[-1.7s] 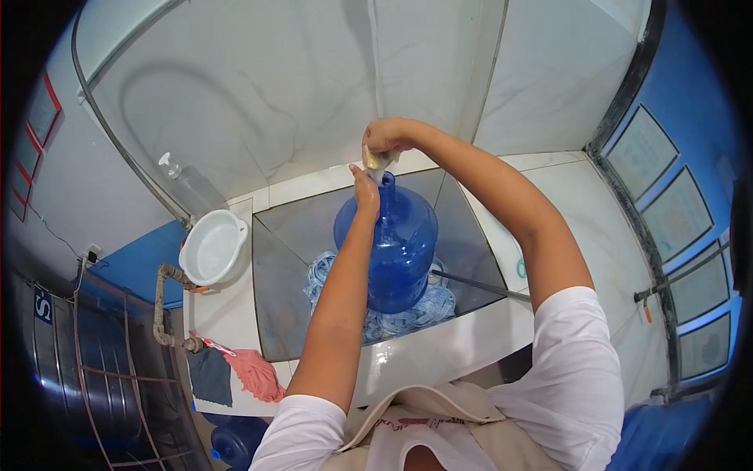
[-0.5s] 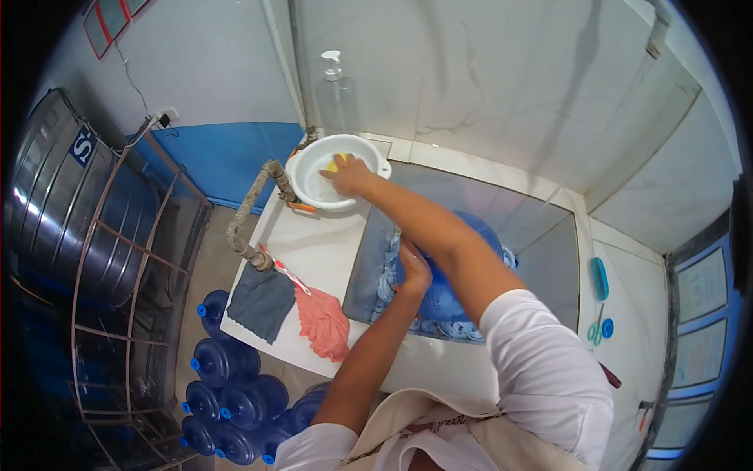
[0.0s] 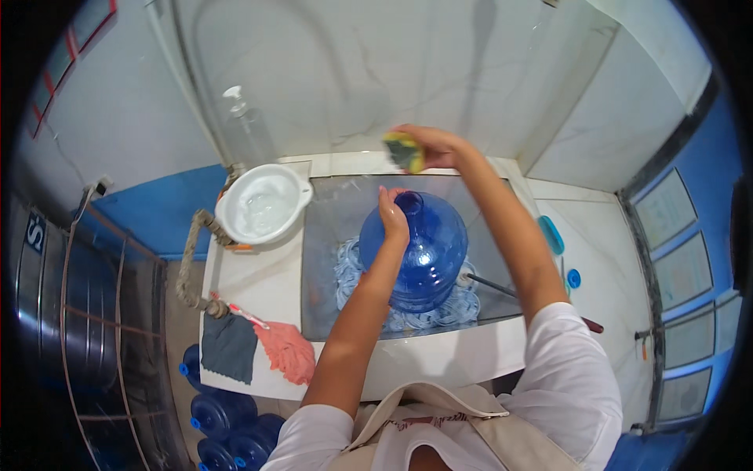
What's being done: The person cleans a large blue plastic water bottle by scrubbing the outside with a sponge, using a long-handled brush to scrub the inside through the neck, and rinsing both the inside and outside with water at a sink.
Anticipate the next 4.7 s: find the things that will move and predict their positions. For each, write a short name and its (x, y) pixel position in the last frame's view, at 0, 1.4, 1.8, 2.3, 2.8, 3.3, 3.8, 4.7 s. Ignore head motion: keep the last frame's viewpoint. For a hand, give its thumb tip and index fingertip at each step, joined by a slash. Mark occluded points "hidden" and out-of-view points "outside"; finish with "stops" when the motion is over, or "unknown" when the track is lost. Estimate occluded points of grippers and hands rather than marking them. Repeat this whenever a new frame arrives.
large blue plastic water bottle: (418, 250) (461, 255) (443, 239) (451, 244) (455, 238) (411, 265) (405, 285) (395, 283)
yellow sponge: (404, 152) (318, 172) (266, 203) stops
long-handled brush with white bristles: (508, 291) (508, 291) (508, 291) (508, 291) (542, 296) (553, 279) (571, 284) (553, 262)
left hand: (380, 188)/(409, 194) (460, 165)/(466, 169) (431, 155)/(452, 167) (458, 167)/(461, 175) (487, 181)/(467, 162) (431, 228)/(413, 200) (419, 265)/(417, 237) (474, 251)/(466, 254)
right hand: (394, 133)/(387, 142) (329, 141)/(327, 141) (464, 148)/(464, 155) (499, 192)/(504, 199) (505, 285)/(508, 283) (520, 268)/(522, 265) (569, 288)/(560, 267) (535, 266)/(511, 254)

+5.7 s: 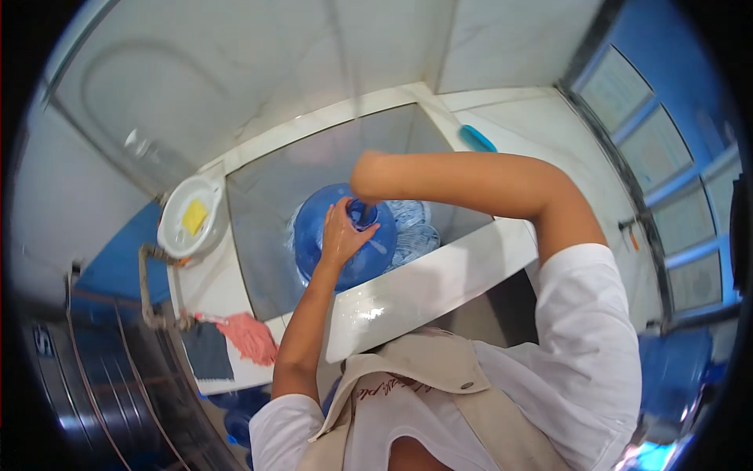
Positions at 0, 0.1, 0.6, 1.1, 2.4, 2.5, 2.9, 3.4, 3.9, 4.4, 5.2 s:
large blue plastic water bottle: (345, 238) (347, 234) (337, 207) (394, 233) (474, 254) (478, 255) (477, 264) (403, 193) (403, 171) (402, 177) (403, 183)
long-handled brush with white bristles: (364, 215) (375, 217) (472, 259) (533, 362) (526, 351) (555, 392) (568, 380) (526, 295) (505, 250) (463, 203) (478, 208)
left hand: (372, 224)/(351, 199) (379, 223)/(362, 198) (442, 252)/(458, 222) (503, 326)/(530, 304) (537, 352)/(561, 342) (537, 354)/(560, 345) (542, 337)/(565, 320) (514, 269)/(534, 239) (502, 251)/(517, 225) (516, 247)/(522, 223) (530, 243)/(539, 226)
right hand: (377, 206)/(379, 192) (381, 212)/(384, 200) (495, 269)/(505, 260) (544, 359)/(546, 349) (562, 371)/(559, 380) (562, 385)/(553, 401) (582, 380)/(591, 379) (558, 292)/(563, 318) (548, 264)/(552, 297) (555, 267)/(559, 298) (555, 261)/(574, 261)

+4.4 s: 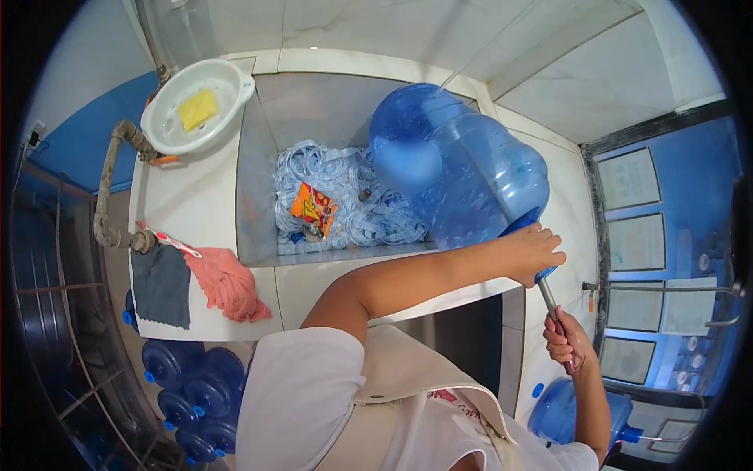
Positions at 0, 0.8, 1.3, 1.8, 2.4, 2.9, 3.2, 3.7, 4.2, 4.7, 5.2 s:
large blue plastic water bottle: (459, 167) (453, 172) (474, 171) (480, 176) (485, 177) (496, 179) (492, 181) (473, 188) (479, 193) (483, 199) (481, 192)
long-handled brush with white bristles: (512, 221) (521, 230) (517, 246) (554, 288) (547, 296) (540, 300) (538, 293) (520, 303) (513, 312) (523, 306) (544, 301)
left hand: (535, 276)/(550, 260) (542, 276)/(556, 266) (531, 296)/(549, 286) (535, 291)/(554, 277) (527, 297)/(549, 286) (526, 299)/(546, 287) (538, 292)/(557, 282) (512, 311)/(533, 298) (507, 316)/(531, 305) (520, 304)/(539, 293) (529, 300)/(547, 287)
right hand: (561, 305)/(557, 330) (558, 299)/(571, 305) (539, 311)/(546, 320) (573, 320)/(579, 315) (568, 341)/(571, 341) (558, 356)/(561, 366) (548, 358)/(542, 372) (538, 362)/(536, 373) (531, 376)/(525, 389) (544, 378)/(538, 393) (547, 320)/(555, 324)

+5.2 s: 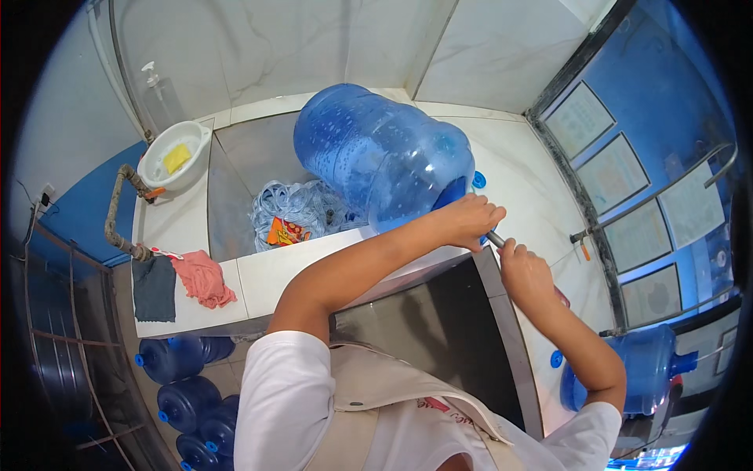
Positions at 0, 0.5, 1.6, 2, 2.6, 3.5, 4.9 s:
large blue plastic water bottle: (385, 157) (388, 152) (407, 152) (391, 157) (405, 159) (366, 163) (374, 171)
long-handled brush with white bristles: (492, 237) (489, 240) (487, 283) (488, 262) (484, 281) (481, 183) (464, 179)
left hand: (479, 244)/(490, 222) (481, 241)/(492, 220) (477, 248)/(491, 230) (464, 236)/(478, 214) (475, 245)/(489, 230) (448, 182)/(449, 151) (427, 181)/(422, 158)
right hand: (503, 255)/(517, 258) (502, 254)/(515, 261) (522, 367)/(515, 384) (533, 347)/(533, 360) (518, 364)/(516, 381) (534, 217)/(542, 214) (460, 179)/(470, 193)

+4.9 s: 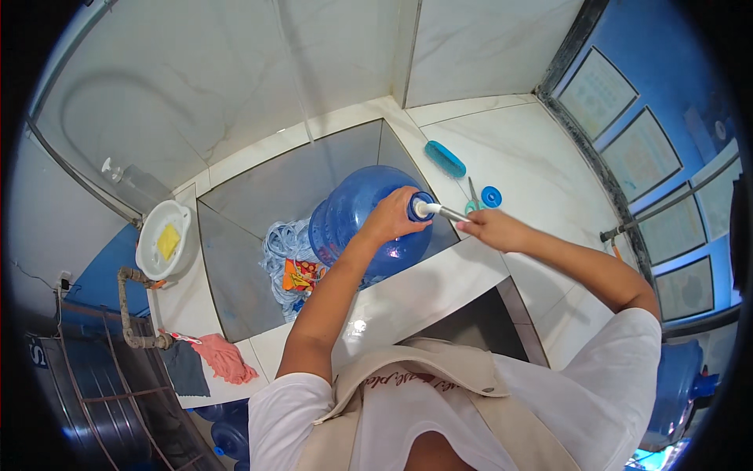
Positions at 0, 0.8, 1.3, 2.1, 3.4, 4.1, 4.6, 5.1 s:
large blue plastic water bottle: (367, 221) (318, 223) (320, 241) (323, 243) (308, 251) (297, 261) stops
long-handled brush with white bristles: (471, 220) (470, 100) (484, 187) (493, 211) (454, 208) (414, 214) (406, 189) (400, 167)
left hand: (429, 221)/(420, 193) (350, 165)/(332, 145) (379, 214)/(372, 193) (387, 217)/(379, 196) (360, 229)/(347, 206) (350, 244)/(339, 220) unknown
right hand: (465, 223)/(480, 233) (354, 132)/(375, 127) (390, 183)/(411, 194) (409, 188)/(424, 196) (366, 172)/(374, 175) (365, 170)/(368, 182) (361, 156)/(368, 166) (359, 150)/(368, 153)

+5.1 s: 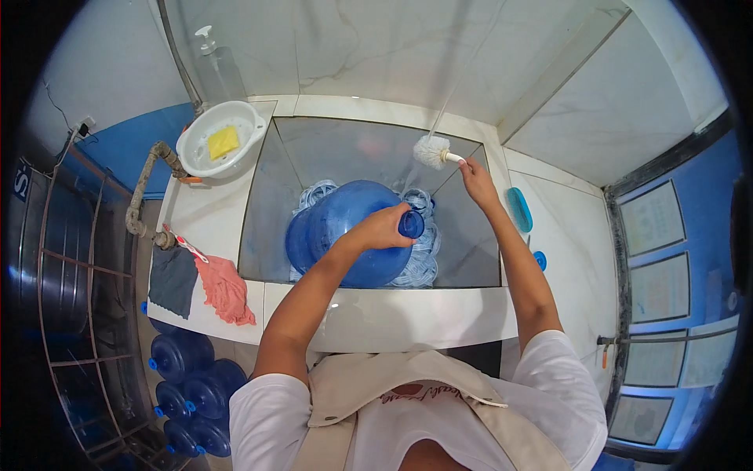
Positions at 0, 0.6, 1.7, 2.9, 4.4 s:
long-handled brush with white bristles: (485, 198) (477, 238) (455, 272) (480, 284) (464, 287)
green-handled scissors: (529, 247) (529, 247) (529, 247) (497, 184) (446, 169)
left hand: (414, 242)/(411, 215) (413, 243)/(410, 214) (445, 221)/(450, 229) (470, 235)/(475, 250) (457, 238)/(461, 251)
right hand: (459, 163)/(462, 170) (449, 172)/(446, 185) (445, 188)/(437, 197) (506, 197)/(509, 187) (459, 170)/(461, 166)

